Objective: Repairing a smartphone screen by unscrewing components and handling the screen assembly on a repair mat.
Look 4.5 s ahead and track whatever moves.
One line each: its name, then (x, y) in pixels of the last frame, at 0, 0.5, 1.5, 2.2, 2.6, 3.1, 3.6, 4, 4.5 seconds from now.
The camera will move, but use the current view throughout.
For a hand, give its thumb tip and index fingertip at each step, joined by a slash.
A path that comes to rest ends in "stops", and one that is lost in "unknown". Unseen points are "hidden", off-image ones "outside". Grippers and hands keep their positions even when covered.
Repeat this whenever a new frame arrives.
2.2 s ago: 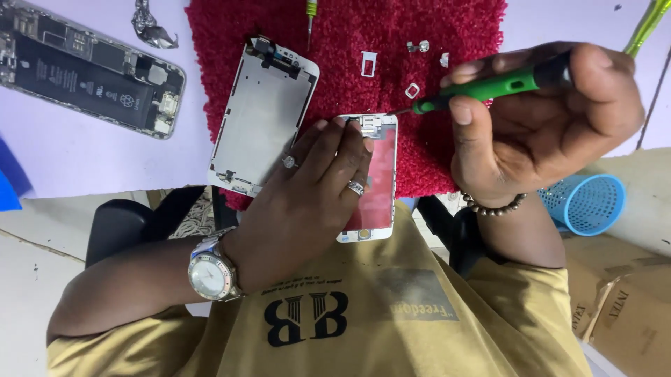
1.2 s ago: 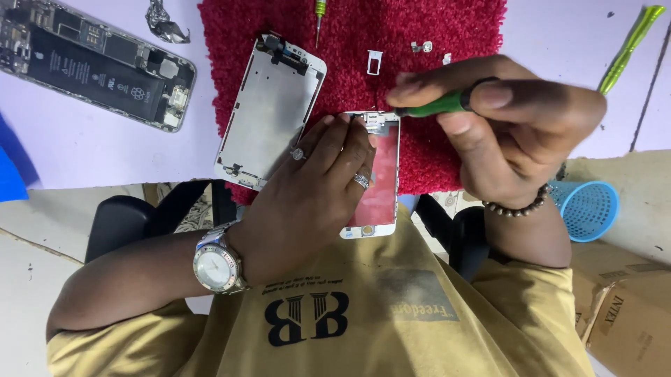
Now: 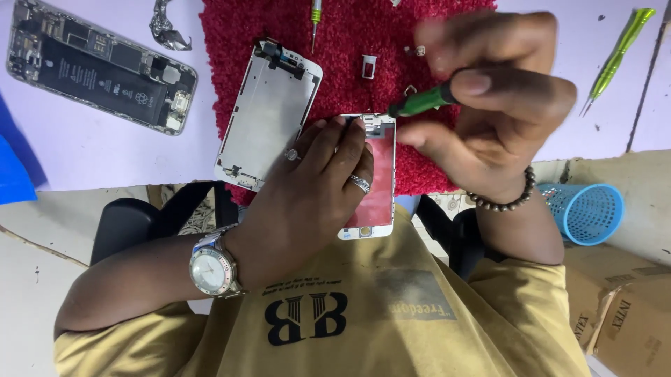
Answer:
green and black screwdriver: (424, 101) (427, 93) (434, 90) (480, 71) (473, 64) (473, 59) (509, 75) (542, 98) (559, 102)
left hand: (344, 173)/(364, 144) (344, 173)/(366, 145) (345, 181)/(368, 150) (348, 178)/(362, 152) (346, 172)/(335, 190) (331, 160)/(337, 157) (349, 145)/(339, 147) (426, 119)/(420, 143) (427, 122)/(414, 150)
right hand: (408, 133)/(479, 87) (417, 126)/(486, 76) (436, 95)/(494, 59) (478, 77)/(563, 40) (477, 64)/(558, 19) (476, 61)/(549, 14) (520, 65)/(610, 33) (573, 80)/(644, 63) (593, 85)/outside

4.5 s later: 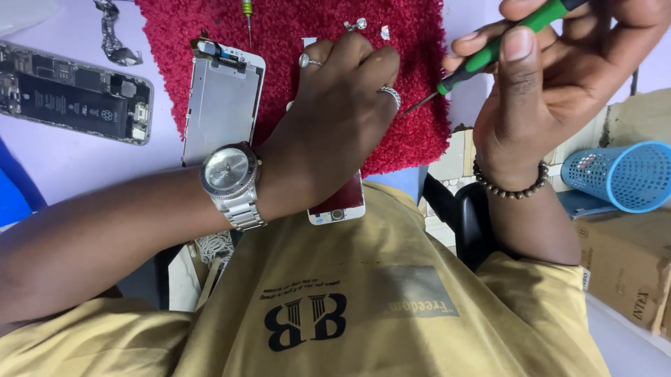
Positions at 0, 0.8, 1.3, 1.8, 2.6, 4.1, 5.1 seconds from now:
green and black screwdriver: (493, 52) (376, 51) (317, 46) (311, 52) (288, 60) (304, 54) (393, 21)
left hand: (373, 99)/(362, 129) (286, 161)/(311, 112) (293, 163)/(305, 117) (287, 152)/(301, 127) (293, 165)/(307, 118) (295, 168)/(311, 117) (320, 159)/(306, 124)
right hand: (524, 26)/outside (390, 49)/outside (333, 45)/(355, 5) (328, 49)/(343, 6) (312, 57)/(316, 26) (307, 63)/(340, 22) outside

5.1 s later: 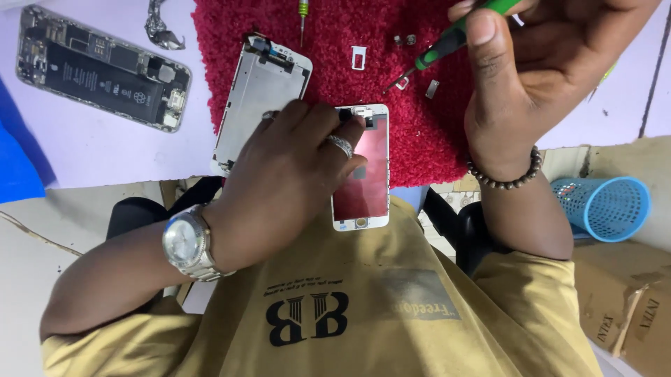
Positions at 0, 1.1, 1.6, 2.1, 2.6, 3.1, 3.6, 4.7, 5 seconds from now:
green and black screwdriver: (451, 40) hidden hidden (509, 44) (412, 111) (394, 112) (392, 116) (396, 122) (400, 118)
left hand: (356, 165)/(350, 129) (409, 88)/(377, 93) (383, 68)/(369, 81) (346, 95)/(335, 113) (342, 187)/(347, 149) (342, 188)/(346, 156) (339, 187)/(340, 162) (330, 189)/(344, 156) (333, 189)/(342, 159)

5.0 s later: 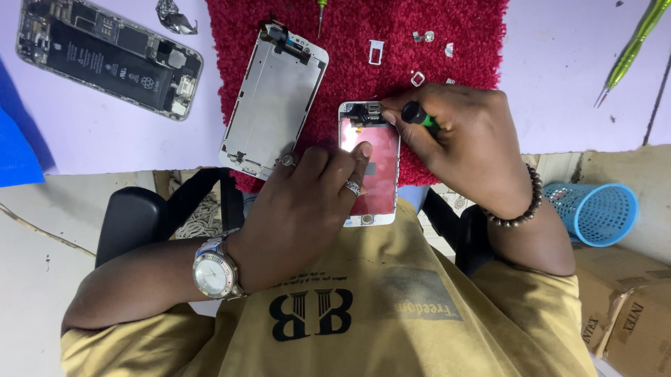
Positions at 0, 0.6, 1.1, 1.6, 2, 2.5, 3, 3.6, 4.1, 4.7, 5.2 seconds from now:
green and black screwdriver: (421, 117) (421, 111) (421, 115) (418, 115) (405, 115) (401, 115) (404, 110) (412, 101) (413, 75) (413, 70) (412, 63)
left hand: (348, 187)/(359, 156) (352, 187)/(358, 160) (336, 184)/(363, 143) (345, 108)/(327, 127) (328, 111)/(326, 126) (348, 187)/(360, 160) (353, 197)/(369, 163) (350, 201)/(374, 165) (348, 193)/(374, 162) (366, 191)/(359, 164) (338, 194)/(317, 171)
right hand: (391, 116)/(393, 115) (387, 113)/(389, 103) (389, 114)/(388, 110) (382, 119)/(388, 97) (376, 124)/(385, 101) (375, 116)/(377, 104) (375, 116)/(378, 104) (375, 112)/(377, 102) (378, 108)/(370, 97) (385, 108)/(373, 97) (390, 103)/(378, 101)

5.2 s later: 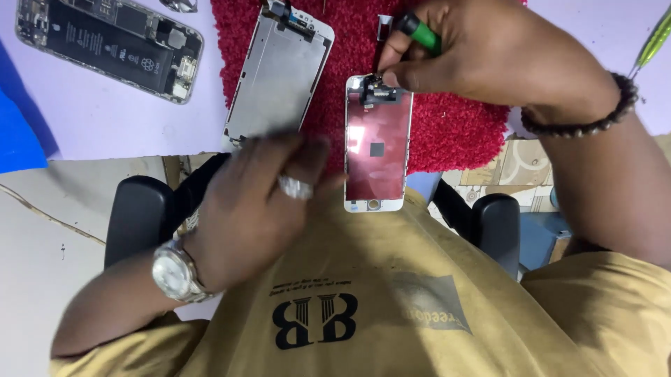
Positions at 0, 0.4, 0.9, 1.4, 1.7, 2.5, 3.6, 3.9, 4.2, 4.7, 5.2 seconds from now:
green and black screwdriver: (421, 35) (432, 43) (456, 64) (450, 87) (442, 86) (436, 77) (442, 108) (433, 116) (434, 121) (434, 181) (427, 265)
white phone screen with red backing: (377, 143) (378, 142) (379, 143) (376, 154) (377, 160) (377, 161) (376, 160) (375, 161) (375, 162) (376, 166) (369, 238)
left hand: (343, 177)/(320, 152) (347, 220)/(315, 210) (352, 224)/(326, 217) (357, 212)/(338, 183) (361, 209)/(329, 168) (374, 105)/(361, 110) (356, 83)/(355, 108) (361, 131)/(361, 99) (364, 135)/(362, 105) (386, 169)/(384, 128) (377, 232)/(379, 217)
right hand: (398, 80)/(385, 78) (398, 84)/(384, 77) (414, 101)/(404, 81) (403, 111)/(401, 95) (402, 111)/(398, 104) (406, 107)/(399, 99) (400, 129)/(406, 96) (398, 131)/(405, 100) (399, 134)/(405, 101) (404, 155)/(421, 129) (392, 231)/(414, 210)

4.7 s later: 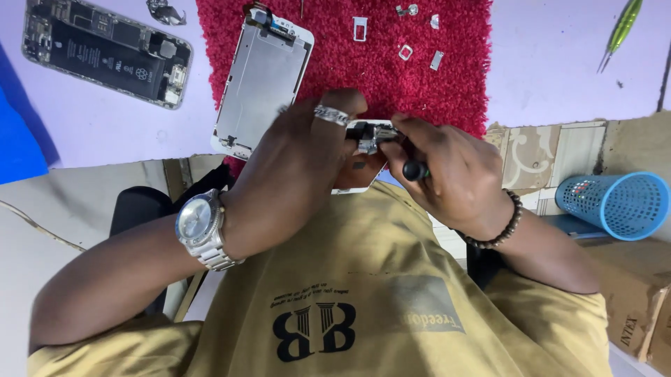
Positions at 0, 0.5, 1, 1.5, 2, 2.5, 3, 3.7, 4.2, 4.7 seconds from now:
green and black screwdriver: (417, 171) (416, 254) (420, 271) (425, 257) (424, 267) (525, 189) (459, 61) (466, 80) stops
white phone screen with red backing: (360, 158) (358, 231) (368, 225) (366, 223) (373, 220) (374, 218) (379, 222) (364, 219) (353, 219) (349, 224)
left hand: (369, 160)/(362, 119) (365, 224)/(363, 204) (359, 223)/(363, 216) (353, 222)/(370, 213) (375, 214)/(370, 209) (373, 215)/(365, 218) (367, 207)/(375, 203) (354, 194)/(359, 189) (347, 186)/(357, 188) (344, 188)/(356, 190)
right hand: (386, 147)/(399, 120) (381, 222)/(400, 200) (389, 228)/(395, 218) (389, 222)/(392, 217) (386, 232)/(393, 225) (495, 193)/(537, 191) (469, 76)/(477, 48) (481, 59)/(498, 22) outside outside

